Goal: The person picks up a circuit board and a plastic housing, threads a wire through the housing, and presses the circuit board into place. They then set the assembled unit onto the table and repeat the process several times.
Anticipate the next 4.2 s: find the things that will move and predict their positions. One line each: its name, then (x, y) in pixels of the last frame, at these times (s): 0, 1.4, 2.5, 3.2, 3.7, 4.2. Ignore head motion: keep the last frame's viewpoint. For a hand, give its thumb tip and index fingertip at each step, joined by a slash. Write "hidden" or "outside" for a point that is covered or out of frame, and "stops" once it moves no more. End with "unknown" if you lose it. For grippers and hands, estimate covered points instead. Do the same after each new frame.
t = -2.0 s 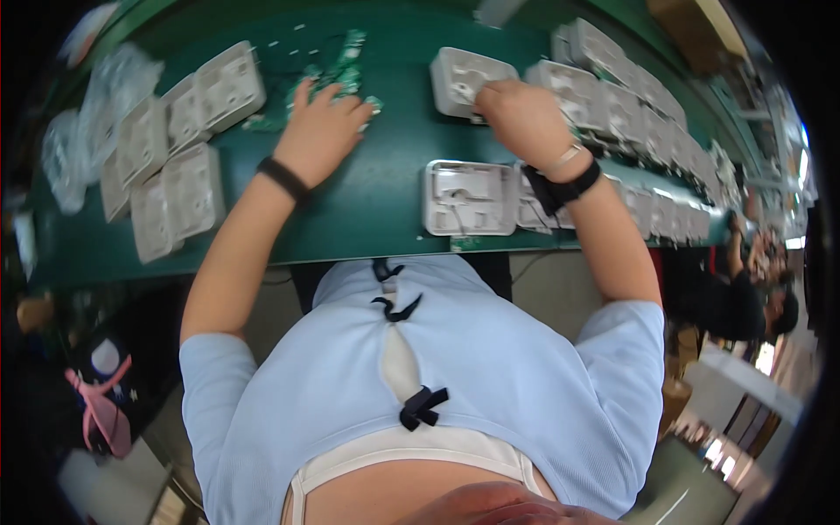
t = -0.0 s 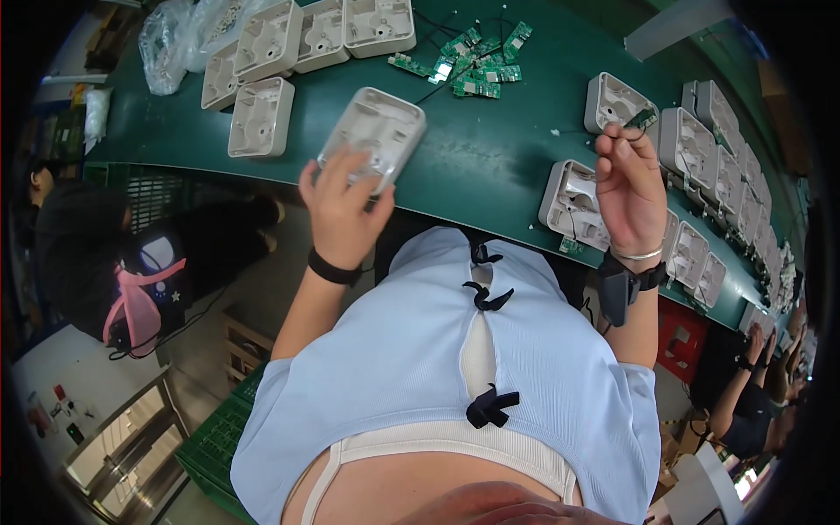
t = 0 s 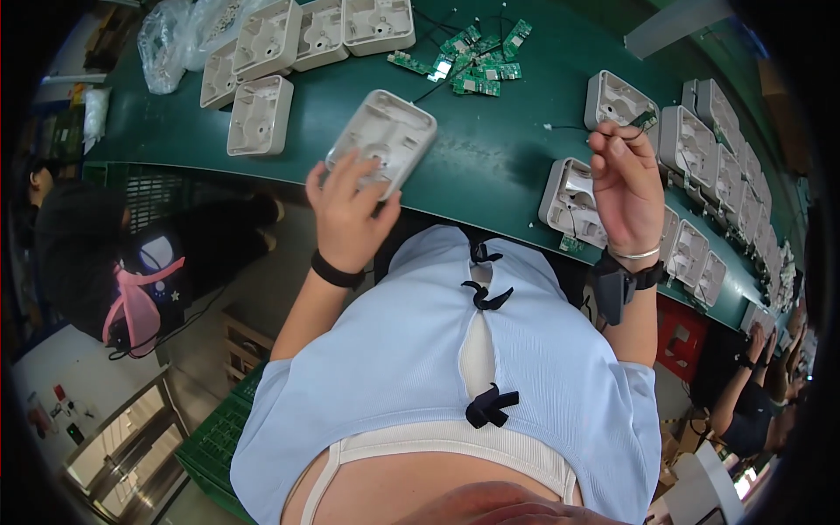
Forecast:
white plastic housing: (382, 142) (464, 148) (464, 153) (463, 151) (498, 176) (513, 178)
white plastic housing: (576, 202) (576, 202) (576, 202) (576, 202) (576, 202) (604, 215)
green circuit board with wire: (643, 121) (539, 141) (506, 152) (477, 211) (465, 225) (487, 219)
left hand: (388, 192)/(376, 186) (460, 202)/(417, 118) (448, 213)/(414, 119) (459, 214)/(406, 115) (448, 221)/(452, 123) (451, 206)/(473, 121)
right hand: (621, 145)/(619, 130) (484, 183)/(479, 176) (493, 171)/(504, 140) (484, 223)/(487, 204) (467, 222)/(476, 212) (641, 228)/(680, 226)

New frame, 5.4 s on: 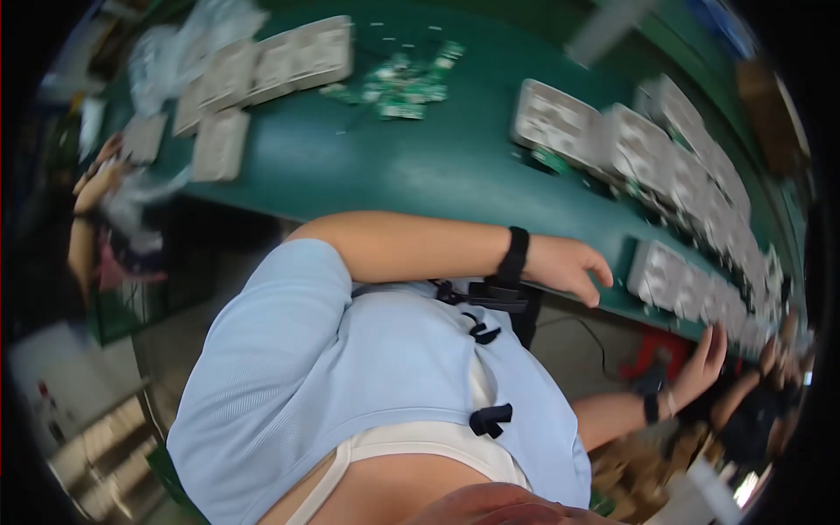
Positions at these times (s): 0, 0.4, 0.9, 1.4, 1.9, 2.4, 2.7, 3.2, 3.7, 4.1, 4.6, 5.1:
white plastic housing: (219, 144) (217, 146) (245, 155) (386, 187) (408, 188) (432, 183) (429, 184) (434, 188) (430, 187) (426, 181) (427, 184) (432, 189)
green circuit board with wire: (402, 110) (402, 110) (463, 149) (518, 190) (547, 165) (518, 157) (481, 157) (450, 166) (459, 180) (437, 233) (435, 235) (438, 241)
left hand: (589, 298)/(602, 280) (264, 171)/(236, 150) (256, 197)/(247, 190) (373, 243)/(370, 238) (403, 245)/(361, 170) (416, 240)/(393, 156) (417, 241)/(396, 155) (415, 238)/(399, 154) (407, 238)/(393, 153) (403, 239)/(382, 154) (406, 240)/(385, 152) (352, 195)/(338, 128)
right hand: (709, 329)/(717, 321) (623, 245)/(630, 215) (400, 115)/(390, 93) (523, 202)/(522, 188) (547, 201)/(541, 194) (472, 193)/(474, 184) (452, 199)/(455, 192) (449, 208)/(449, 196) (459, 191)/(455, 173) (448, 243)/(440, 226) (445, 227)/(441, 211) (455, 238)/(442, 227)

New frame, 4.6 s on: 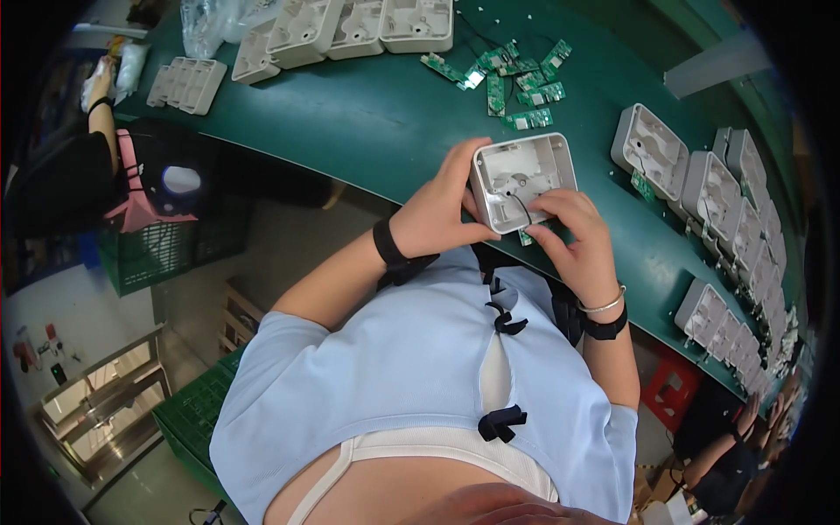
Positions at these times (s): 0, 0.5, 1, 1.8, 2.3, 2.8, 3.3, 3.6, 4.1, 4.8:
white plastic housing: (524, 181) (528, 188) (635, 257) (677, 276) stops
white plastic housing: (303, 29) (303, 29) (303, 14) (464, 171) (462, 178) (475, 185) (477, 187) (458, 169) (469, 167) (470, 170)
green circuit board with wire: (526, 236) (527, 242) (616, 297) (661, 310) stops
green circuit board with wire: hidden hidden hidden hidden (550, 137) (582, 178) (585, 131) (548, 147) (557, 147) (514, 147)
green circuit board with wire: hidden hidden (540, 91) (540, 91) (566, 146) (602, 172) stops
left hand: (489, 233)/(484, 138) (444, 177)/(438, 102) (314, 38)/(294, 28) (416, 220)/(413, 214) (421, 231)/(420, 223) (430, 235)/(431, 228) (448, 232)/(433, 146) (438, 221)/(410, 130) (458, 223)/(427, 126) (464, 224)/(436, 126)
right hand: (535, 230)/(535, 213) (541, 242)/(533, 229) (628, 302)/(628, 287) (569, 194)/(575, 156) (578, 226)/(583, 219) (566, 199)/(577, 178) (592, 147)/(584, 140) (601, 166)/(581, 158) (517, 177)/(510, 165) (486, 189)/(482, 177)

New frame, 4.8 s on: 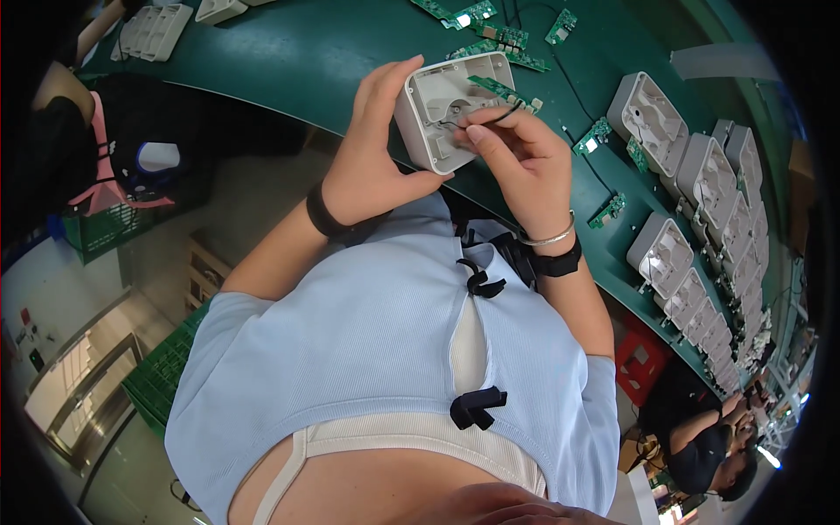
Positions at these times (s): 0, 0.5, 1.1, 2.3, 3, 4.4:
white plastic housing: (454, 112) (462, 117) (456, 115) (546, 175) (616, 221) (623, 212)
green circuit board with wire: (505, 93) (489, 94) (484, 108) (526, 233) (586, 259) hidden
green circuit board with wire: (606, 210) (606, 210) (606, 210) (606, 210) (589, 145) (610, 131)
green circuit board with wire: (592, 136) (592, 136) (592, 136) (592, 136) (528, 74) (513, 73)
left hand: (442, 171)/(420, 61) (441, 173)/(429, 68) (425, 168)/(421, 64) (477, 177)/(512, 110) (502, 100)/(510, 96) outside
right hand: (470, 135)/(466, 121) (462, 137)/(461, 126) (502, 134)/(491, 115) (537, 241)/(527, 224) (599, 269)/(596, 253) (575, 161)/(566, 146)

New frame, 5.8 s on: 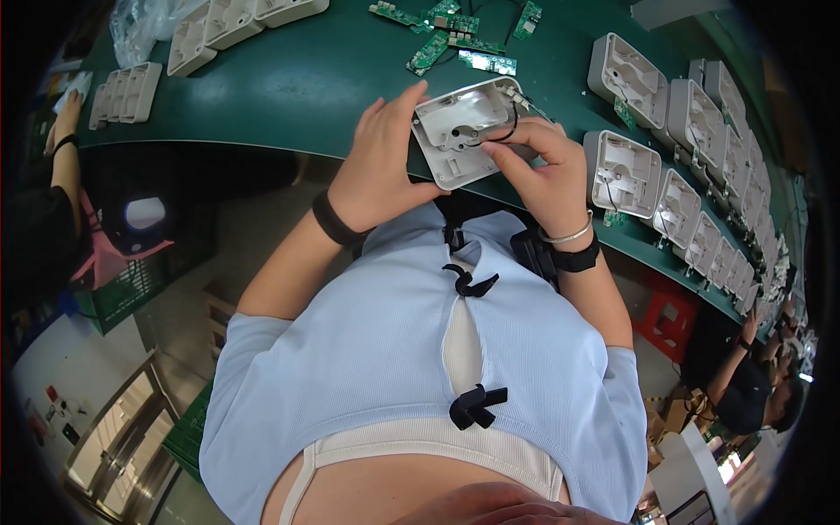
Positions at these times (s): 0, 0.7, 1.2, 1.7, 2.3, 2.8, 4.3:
white plastic housing: (470, 131) (473, 134) (477, 132) (480, 129) (483, 124) (502, 134) (550, 131)
green circuit board with wire: (520, 100) (519, 97) (517, 96) (486, 171) (493, 182) (493, 197) (528, 183)
left hand: (442, 184)/(425, 87) (456, 195)/(443, 98) (455, 193)/(445, 91) (453, 191)/(441, 91) (455, 189)/(436, 87) (463, 191)/(462, 90) (417, 14)/outside
right hand: (492, 147)/(492, 138) (491, 150)/(496, 145) (512, 132)/(522, 109) (500, 184)/(498, 166) (501, 198)/(505, 186) (504, 200)/(493, 180) (541, 184)/(537, 166)

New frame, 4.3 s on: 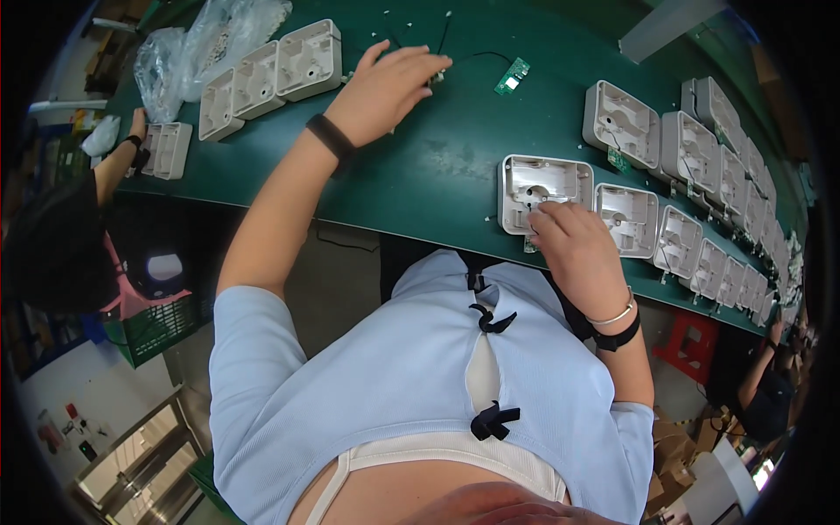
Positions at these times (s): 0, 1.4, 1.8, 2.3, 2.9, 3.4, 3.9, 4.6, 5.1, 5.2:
white plastic housing: (546, 194) (529, 205) stops
white plastic housing: (308, 59) (307, 63) (398, 177) (412, 188) (428, 187) (435, 190) (429, 191) (427, 186) (427, 190) (432, 193)
green circuit board with wire: hidden (575, 117) (578, 116) (550, 128) (493, 156) (466, 161) (445, 160) (483, 158) (468, 182) (467, 188)
left hand: (421, 86)/(441, 61) (300, 98)/(300, 91) (353, 220)/(366, 212) (411, 244)/(362, 174) (440, 241)/(384, 165) (441, 241)/(394, 168) (428, 244)/(391, 169) (425, 240)/(384, 162) (431, 237)/(387, 160) (437, 244)/(391, 164)
right hand: (543, 240)/(538, 225) (585, 161)/(574, 147) (578, 159)/(574, 143) (499, 189)/(499, 180) (455, 206)/(451, 199) (444, 213)/(444, 203) (462, 177)/(463, 161) (485, 172)/(482, 150) (453, 199)/(450, 161) (454, 206)/(446, 170)

